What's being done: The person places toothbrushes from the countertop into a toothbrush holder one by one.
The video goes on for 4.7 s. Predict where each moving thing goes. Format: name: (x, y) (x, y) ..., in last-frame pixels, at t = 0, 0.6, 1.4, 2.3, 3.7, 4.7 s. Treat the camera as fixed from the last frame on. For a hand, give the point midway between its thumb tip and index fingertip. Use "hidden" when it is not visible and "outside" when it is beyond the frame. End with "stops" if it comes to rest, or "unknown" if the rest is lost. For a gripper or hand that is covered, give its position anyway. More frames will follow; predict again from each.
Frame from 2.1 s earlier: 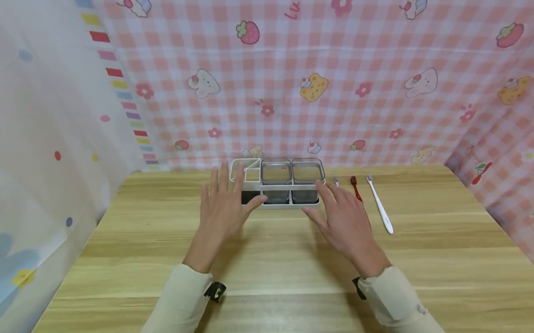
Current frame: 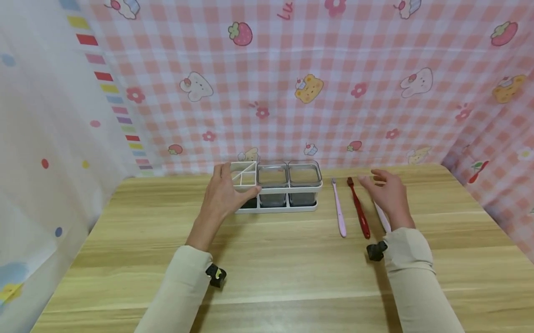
white toothbrush: (379, 209) (379, 209) (378, 206) (383, 195) (364, 155) (305, 122)
right hand: (360, 173) (361, 183) (365, 193) (379, 181) (365, 146) (312, 114)

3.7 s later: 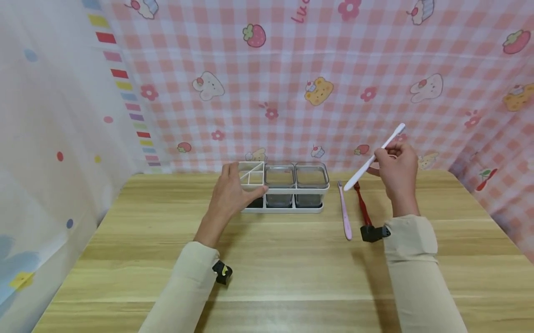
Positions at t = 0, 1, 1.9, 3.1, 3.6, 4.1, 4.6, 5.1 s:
white toothbrush: (375, 157) (321, 122) (282, 134) (269, 145) (266, 150) (265, 155) (263, 160) (263, 165)
right hand: (373, 149) (322, 116) (283, 126) (270, 138) (266, 145) (264, 151) (262, 158) (262, 164)

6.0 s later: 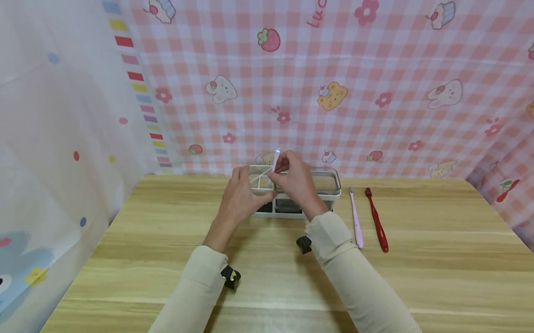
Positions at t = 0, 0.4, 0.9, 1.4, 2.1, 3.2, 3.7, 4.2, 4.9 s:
right hand: (271, 169) (272, 165) (284, 167) (300, 172) (332, 165) (359, 175) (356, 188) (363, 202) (369, 203)

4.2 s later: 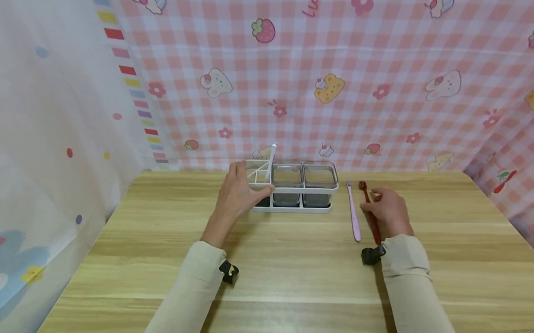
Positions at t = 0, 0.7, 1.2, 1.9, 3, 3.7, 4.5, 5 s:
red toothbrush: (371, 213) (374, 211) (376, 208) (371, 193) (372, 158) (354, 148) (334, 137) (317, 135)
right hand: (360, 196) (367, 197) (370, 191) (368, 179) (373, 146) (358, 138) (339, 128) (324, 127)

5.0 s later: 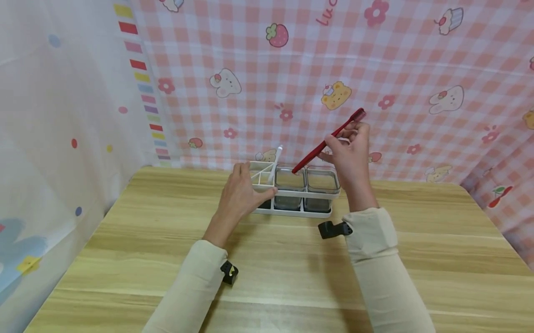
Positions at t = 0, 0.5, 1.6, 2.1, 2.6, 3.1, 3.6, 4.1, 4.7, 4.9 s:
red toothbrush: (328, 141) (313, 143) (291, 152) (288, 154) (283, 156) (282, 159) (279, 162) (276, 166) (274, 171) (274, 174)
right hand: (331, 132) (316, 134) (291, 142) (287, 145) (283, 150) (279, 153) (276, 159) (271, 166) (271, 171) (272, 173)

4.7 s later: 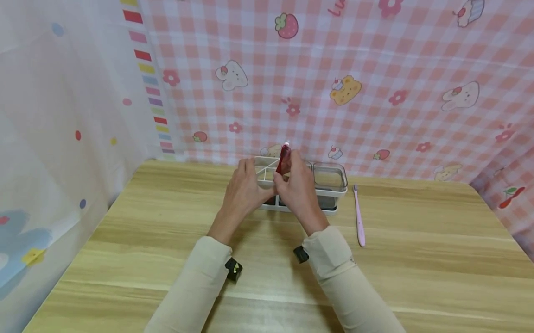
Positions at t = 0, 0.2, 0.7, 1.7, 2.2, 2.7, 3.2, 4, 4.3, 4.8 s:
right hand: (277, 168) (278, 170) (279, 172) (294, 165) (311, 166) (335, 162) (350, 170) (348, 190) (347, 198) (350, 201)

